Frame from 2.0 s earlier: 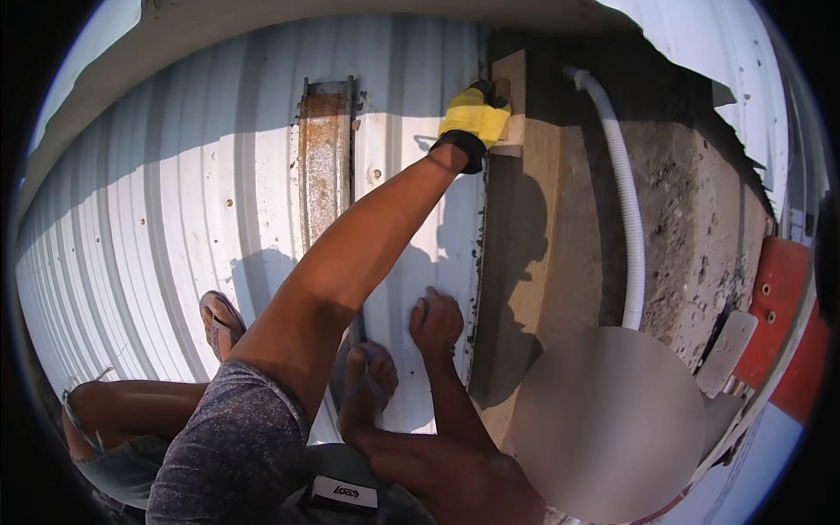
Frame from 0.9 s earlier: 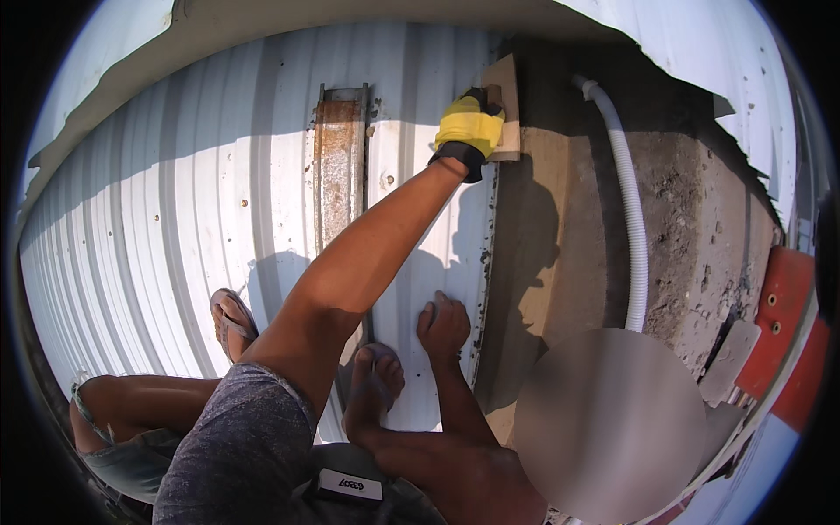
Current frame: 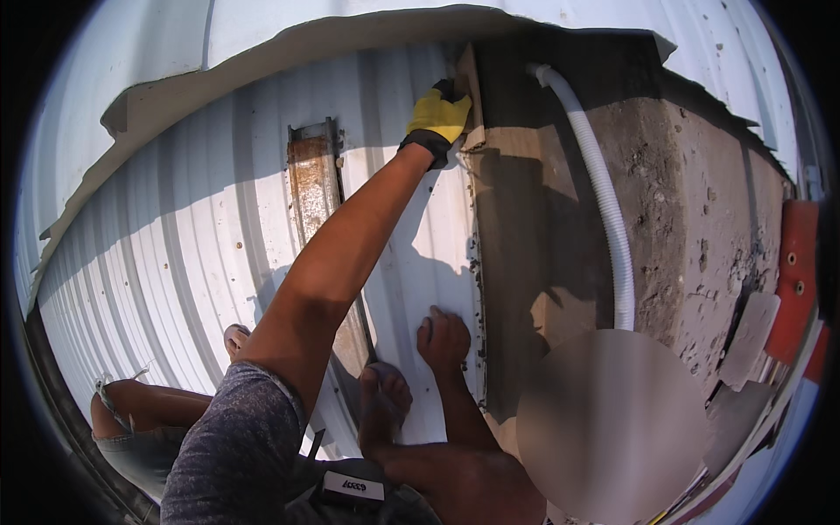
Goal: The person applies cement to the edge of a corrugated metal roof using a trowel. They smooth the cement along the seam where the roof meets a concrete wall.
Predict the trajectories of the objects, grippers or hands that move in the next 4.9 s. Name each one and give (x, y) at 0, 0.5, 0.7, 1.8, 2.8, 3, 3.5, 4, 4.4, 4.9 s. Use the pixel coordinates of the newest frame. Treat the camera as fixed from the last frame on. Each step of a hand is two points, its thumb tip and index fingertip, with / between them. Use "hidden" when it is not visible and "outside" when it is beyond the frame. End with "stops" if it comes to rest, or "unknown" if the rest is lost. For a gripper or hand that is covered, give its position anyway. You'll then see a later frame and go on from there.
wooden hand float trowel: (469, 98) (488, 153) (484, 181) (487, 168) (496, 296) (481, 282) (492, 210) (483, 410) (451, 194) (444, 214)
left hand: (472, 96)/(452, 84) (485, 155)/(472, 147) (481, 179)/(469, 165) (488, 172)/(477, 160) (495, 297)/(478, 280) (483, 276)/(471, 259) (491, 214)/(478, 206) (478, 401)/(476, 383) (447, 189)/(448, 175) (438, 199)/(445, 193)
right hand: (429, 318)/(435, 308) (432, 319)/(439, 308) (438, 319)/(445, 308) (430, 318)/(437, 307) (427, 320)/(442, 303) (428, 320)/(441, 304) (419, 395)/(423, 382) (388, 376)/(399, 368) (429, 389)/(435, 380) (425, 381)/(434, 379)

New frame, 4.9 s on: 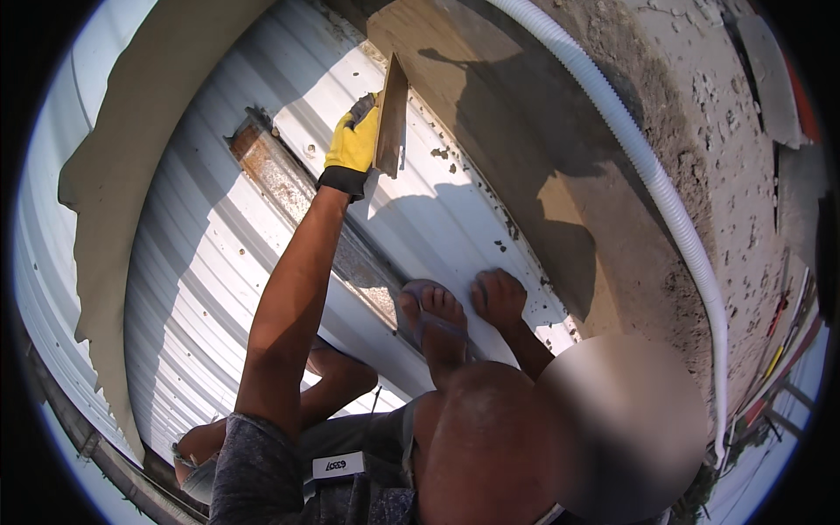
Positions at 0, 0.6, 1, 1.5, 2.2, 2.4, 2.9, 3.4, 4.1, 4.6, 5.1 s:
wooden hand float trowel: (391, 115) (381, 152) (381, 67) (406, 63) (515, 294) (524, 297) (505, 259) (494, 238) (493, 242) (472, 235) (479, 224)
left hand: (374, 105)/(381, 98) (354, 154)/(370, 132) (367, 70)/(368, 56) (401, 71)/(382, 51) (486, 303)/(497, 293) (488, 277)/(492, 261) (445, 169)/(438, 131) (476, 213)/(475, 172) (475, 218)/(452, 175) (397, 187)/(401, 181) (479, 227)/(468, 215)
right hand: (475, 284)/(483, 278) (476, 282)/(483, 278) (479, 281)/(486, 279) (478, 282)/(483, 280) (518, 322)/(522, 313) (528, 324)/(532, 314) (508, 292)/(518, 280) (488, 267)/(500, 254) (486, 274)/(495, 262) (479, 268)/(479, 255) (485, 254)/(482, 239)

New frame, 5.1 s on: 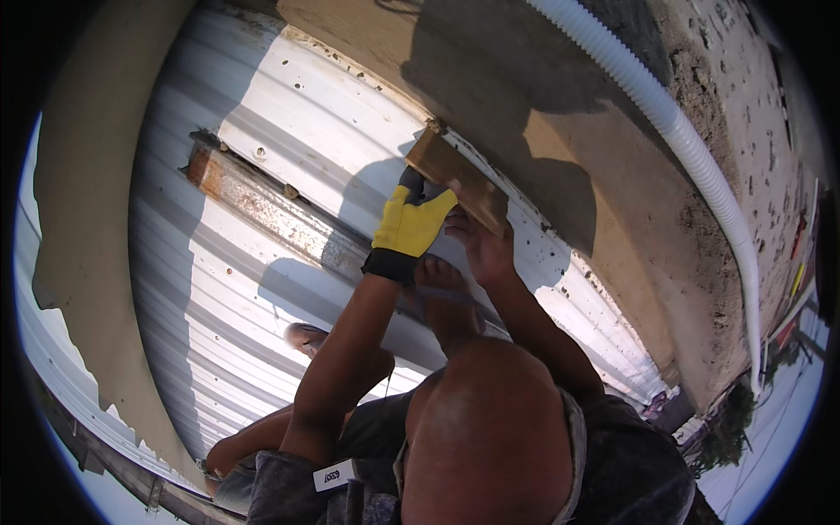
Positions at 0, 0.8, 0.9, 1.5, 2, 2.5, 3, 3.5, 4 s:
wooden hand float trowel: (458, 181) (455, 173) (451, 173) (297, 60) (300, 29) (357, 50) (296, 13) (309, 34) (430, 103)
left hand: (455, 186)/(443, 175) (437, 179)/(440, 174) (431, 191)/(433, 180) (281, 59)/(282, 42) (299, 13)/(284, 17) (351, 25)/(310, 40) (287, 8)/(269, 9) (300, 34)/(281, 29) (407, 95)/(383, 82)
right hand: (473, 211)/(468, 195) (466, 207)/(475, 185) (460, 211)/(470, 187) (437, 200)/(433, 175) (436, 201)/(433, 176) (438, 201)/(436, 175) (436, 202)/(434, 177) (437, 198)/(438, 174) (442, 195)/(445, 175)

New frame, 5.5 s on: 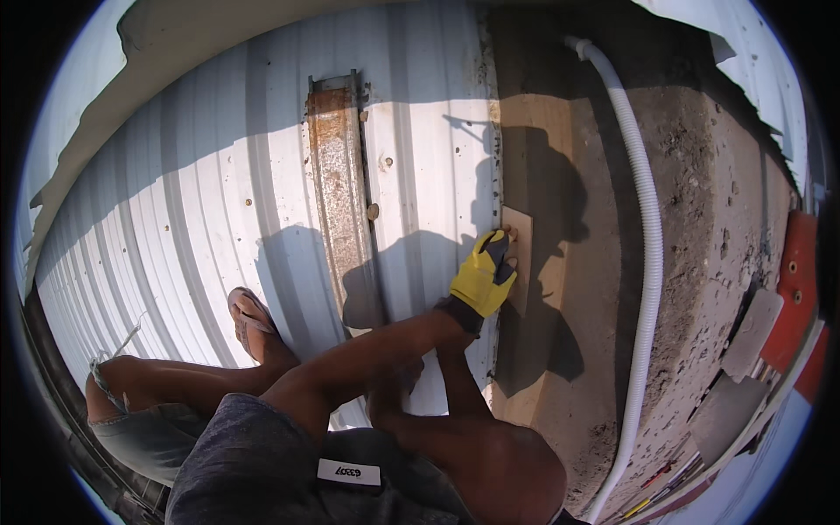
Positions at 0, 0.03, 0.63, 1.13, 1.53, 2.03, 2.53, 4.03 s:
wooden hand float trowel: (514, 259) (520, 284) (508, 143) (496, 357) (482, 224) (540, 138) (535, 109) (531, 177)
left hand: (501, 233)/(498, 204) (507, 268)/(508, 239) (516, 155)/(509, 126) (489, 366)/(484, 327) (486, 232)/(460, 191) (369, 160)/(356, 129) (375, 167)/(362, 140) (371, 167)/(361, 136)
right hand: (439, 301)/(456, 288) (444, 298)/(461, 287) (443, 306)/(457, 292) (456, 396)/(469, 375) (472, 264)/(501, 228) (536, 147)/(556, 109) (531, 103)/(544, 85) (534, 175)/(541, 150)

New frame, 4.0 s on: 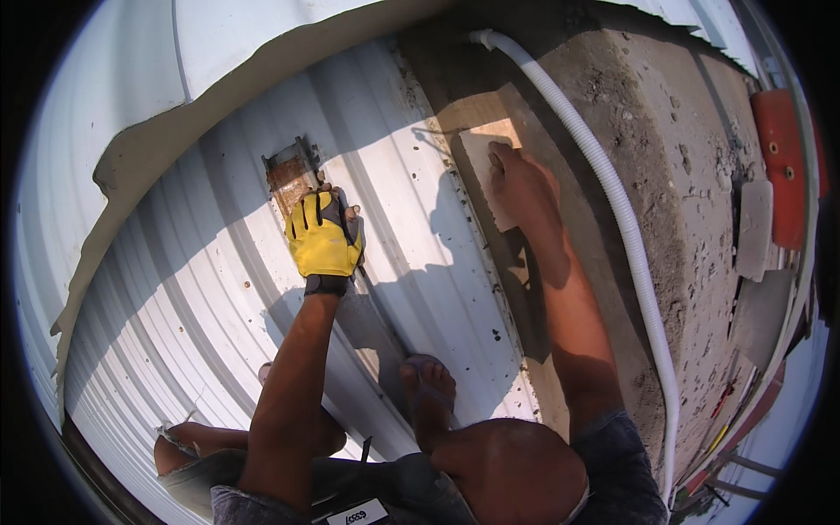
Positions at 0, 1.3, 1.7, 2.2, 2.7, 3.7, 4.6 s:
wooden hand float trowel: (496, 173) (474, 169) (481, 150) (472, 136) (528, 245) (507, 335) (473, 210)
left hand: (350, 214)/(332, 189) (355, 212)/(337, 191) (357, 211)/(339, 190) (359, 209)/(342, 190) (353, 214)/(335, 193) (396, 236)/(391, 221) (471, 198)/(465, 198)
right hand: (498, 171)/(497, 145) (447, 165)/(453, 152) (461, 156)/(464, 147) (467, 128)/(468, 107) (525, 233)/(523, 209) (520, 352)/(533, 332) (440, 407)/(441, 401)

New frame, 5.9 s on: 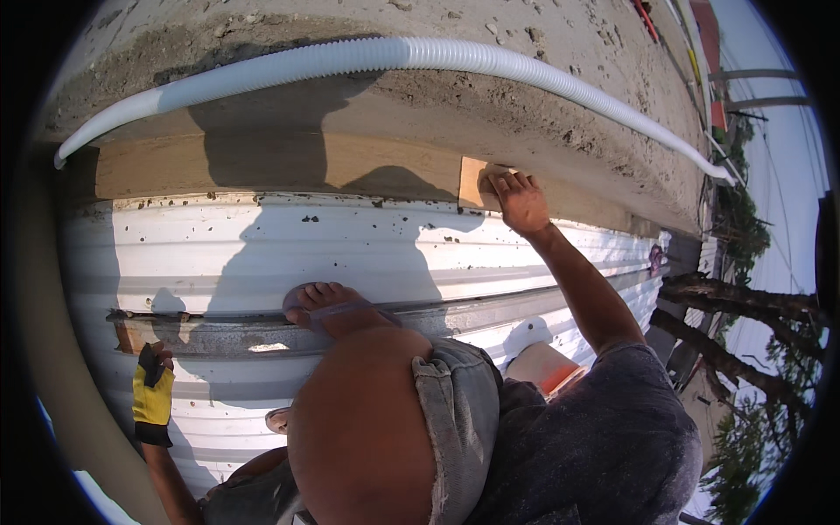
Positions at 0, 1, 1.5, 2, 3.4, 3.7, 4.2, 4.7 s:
wooden hand float trowel: (488, 185) (541, 205) (472, 184) (361, 246) (370, 201) (128, 205) (312, 181) (137, 192)
left hand: (166, 362)/(160, 343) (166, 372)/(160, 352) (159, 346)/(154, 328) (178, 367)/(173, 353) (341, 198)/(325, 196) (127, 207)/(131, 211) (309, 186)/(295, 190) (137, 192)/(134, 197)
right hand: (504, 194)/(496, 178) (550, 216)/(546, 199) (491, 193)/(483, 177) (382, 254)/(361, 222) (297, 321)/(292, 315) stops

